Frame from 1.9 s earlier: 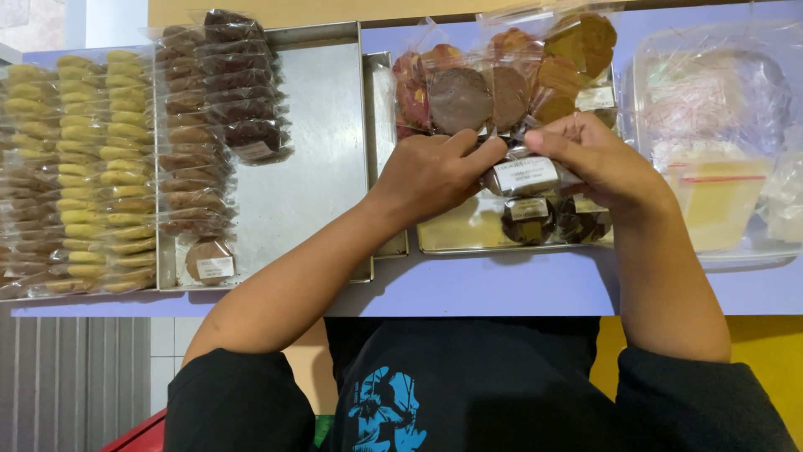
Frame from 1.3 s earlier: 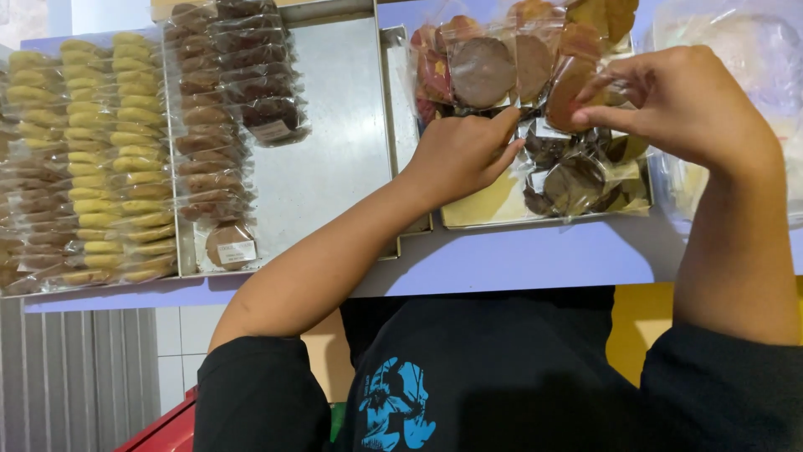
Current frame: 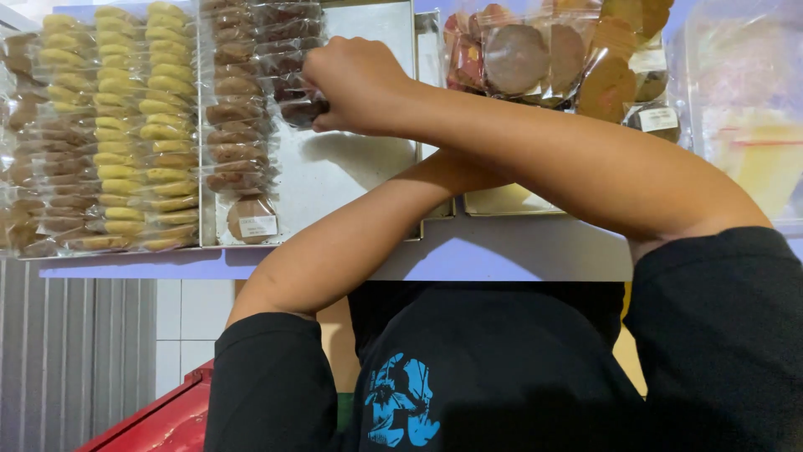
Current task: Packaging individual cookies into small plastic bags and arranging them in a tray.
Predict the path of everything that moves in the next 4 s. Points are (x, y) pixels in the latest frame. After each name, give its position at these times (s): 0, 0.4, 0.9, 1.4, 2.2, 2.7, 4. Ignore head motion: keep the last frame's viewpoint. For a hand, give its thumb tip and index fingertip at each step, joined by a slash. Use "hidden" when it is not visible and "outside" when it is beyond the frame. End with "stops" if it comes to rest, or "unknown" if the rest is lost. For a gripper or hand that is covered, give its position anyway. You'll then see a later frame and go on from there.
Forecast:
left hand: (535, 149)/(532, 135) (523, 149)/(516, 139) (526, 86)/(500, 97) (516, 87)/(478, 73) (537, 113)/(513, 99) (529, 134)/(525, 125) (547, 57)/(515, 98)
right hand: (324, 128)/(336, 99) (310, 120)/(317, 71) outside/(573, 13) (535, 63)/(543, 17) (586, 150)/(595, 135) (564, 162)/(585, 111) (570, 89)/(561, 45)

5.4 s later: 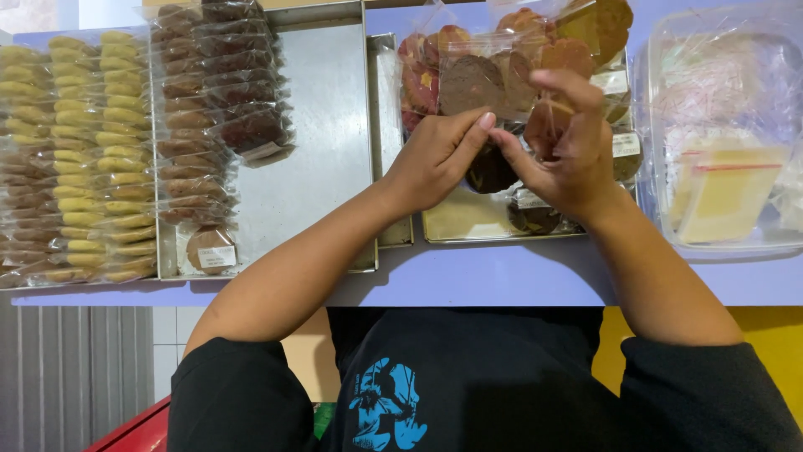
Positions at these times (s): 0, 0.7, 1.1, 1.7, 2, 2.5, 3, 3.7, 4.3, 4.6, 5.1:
dark greenish-brown cookie in clear labelled bag: (492, 167) (492, 158) (493, 159) (498, 166) (492, 170) (496, 172) (506, 162) (506, 167) (495, 146) (487, 123) (490, 114)
left hand: (488, 120)/(485, 146) (480, 110)/(465, 148) (482, 111)/(461, 148) (494, 142)/(483, 153) (486, 140)/(480, 144) (490, 140)/(487, 144) (489, 139)/(486, 146) (493, 140)/(486, 148) (478, 118)/(483, 116) (462, 100)/(467, 109) (460, 111)/(465, 126)
right hand: (498, 127)/(533, 88) (523, 117)/(512, 86) (561, 101)/(528, 123) (495, 120)/(486, 114) (499, 121)/(490, 122) (502, 113)/(508, 114) (600, 47)/(594, 57) (615, 42)/(613, 49) (615, 41)/(577, 69) (513, 94)/(510, 84) (507, 116)/(484, 113)

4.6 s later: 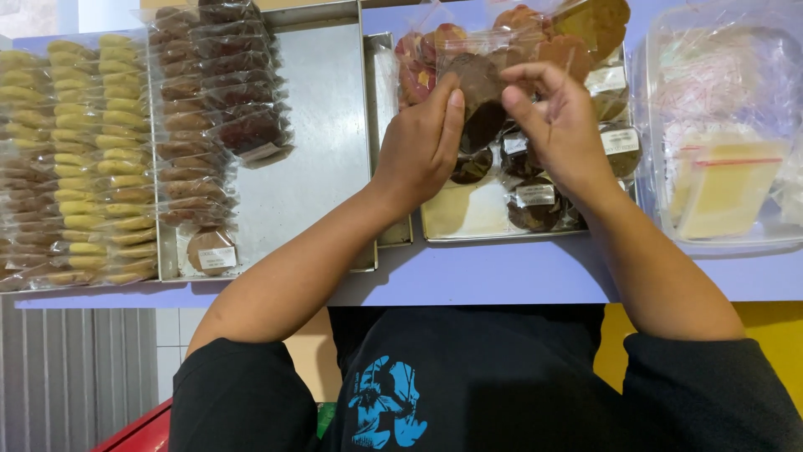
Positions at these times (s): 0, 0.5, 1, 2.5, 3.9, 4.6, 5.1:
dark greenish-brown cookie in clear labelled bag: (483, 122) (486, 112) (517, 183) (494, 103) stops
left hand: (458, 99)/(463, 108) (455, 109)/(461, 124) (491, 140)/(517, 135) (467, 97)/(461, 109) (462, 91)/(458, 104) (468, 93)/(461, 105) (492, 112)/(489, 96)
right hand: (509, 92)/(506, 82) (502, 115)/(480, 111) (506, 171)/(524, 178) (537, 81)/(541, 94) (536, 77)/(539, 97) (523, 81)/(522, 94) (523, 85)/(529, 99)

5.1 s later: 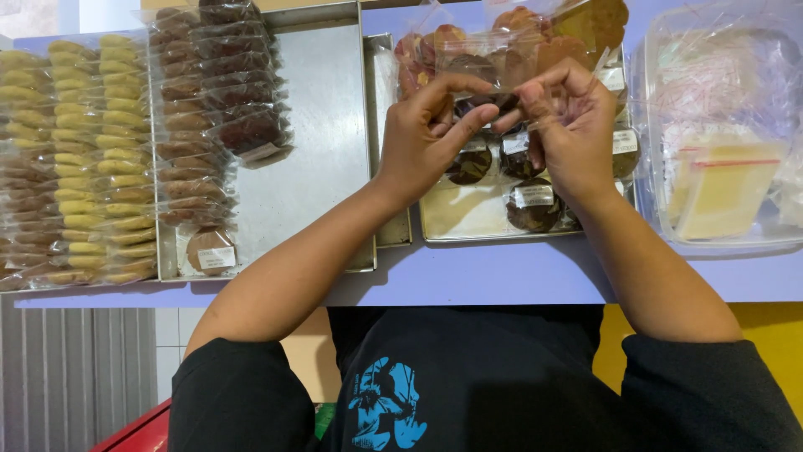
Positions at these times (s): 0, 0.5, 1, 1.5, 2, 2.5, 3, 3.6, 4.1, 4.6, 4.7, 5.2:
dark greenish-brown cookie in clear labelled bag: (489, 105) (493, 110) (489, 114) (491, 113) (498, 103) (500, 106) (499, 106) (499, 112) (495, 102) (495, 80) stops
left hand: (490, 112)/(487, 96) (482, 107)/(486, 99) (495, 120)/(491, 96) (486, 107)/(480, 106) (476, 96)/(469, 99) (481, 105)/(463, 116) (478, 102)/(465, 109) (479, 108)/(460, 123) (468, 93)/(463, 105) (470, 99)/(459, 114) (474, 103)/(461, 115) (470, 107)/(462, 125)
right hand: (521, 86)/(527, 100) (517, 91)/(525, 102) (512, 96)/(520, 109) (516, 94)/(524, 105) (540, 77)/(543, 92) (538, 78)/(541, 94) (535, 78)/(537, 96) (532, 81)/(536, 98) (533, 79)/(534, 96) (543, 78)/(546, 97) (541, 80)/(544, 100) (549, 91)/(551, 115)

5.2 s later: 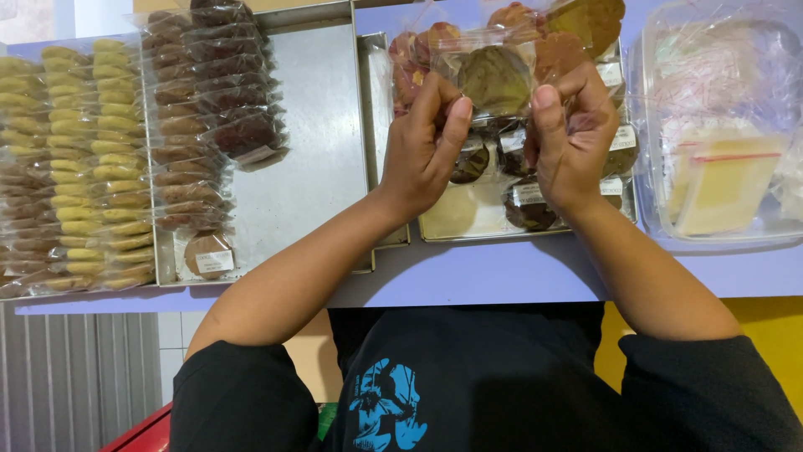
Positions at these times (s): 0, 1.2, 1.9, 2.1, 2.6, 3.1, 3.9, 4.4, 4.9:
dark greenish-brown cookie in clear labelled bag: (494, 83) (512, 99) (511, 103) (507, 102) (481, 111) (473, 109) (514, 138) (395, 89) (259, 173)
left hand: (465, 107)/(457, 125) (466, 132)/(466, 148) (465, 132)/(460, 152) (463, 124)/(457, 149) (494, 130)/(471, 146) (479, 121)/(462, 147) (479, 147)/(471, 100) (497, 138)/(465, 146) (490, 144)/(482, 143)
right hand: (545, 90)/(547, 113) (563, 120)/(560, 139) (558, 118)/(555, 139) (547, 114)/(547, 137) (521, 122)/(537, 148) (518, 101)/(547, 103) (520, 126)/(517, 100) (392, 80)/(375, 76) (283, 154)/(258, 163)

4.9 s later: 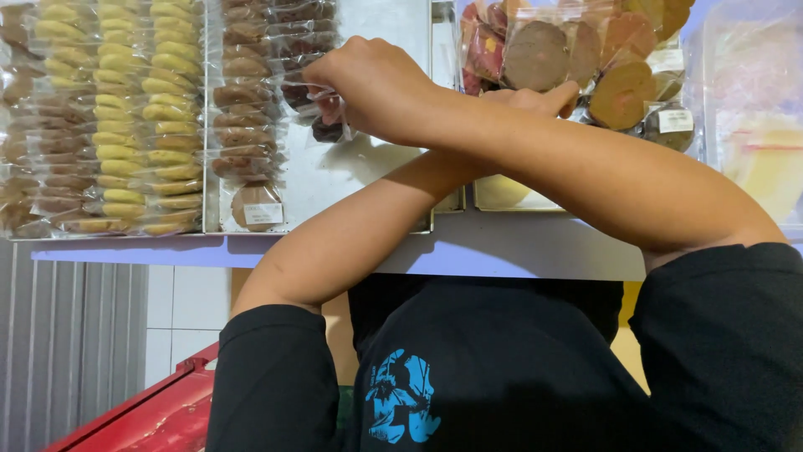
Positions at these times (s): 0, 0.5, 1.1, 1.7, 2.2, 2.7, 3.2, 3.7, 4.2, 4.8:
dark greenish-brown cookie in clear labelled bag: (327, 121) (300, 123) (303, 109) (308, 104) stops
left hand: (556, 114)/(551, 111) (544, 133)/(551, 118) (539, 126)/(549, 119) (537, 121)/(530, 121) (554, 108)/(533, 115) (568, 117)/(532, 129) (534, 153)/(526, 143) (520, 141)/(507, 147) (522, 141)/(513, 140) (521, 134)/(512, 138)
right hand: (358, 102)/(334, 108) (337, 93)/(319, 96) (328, 94)/(330, 94) (407, 31)/(408, 29) (643, 2)/(615, 42) (680, 2)/(642, 34) outside/(675, 28) (601, 170)/(576, 164) (572, 186)/(575, 142) (566, 183)/(562, 171)

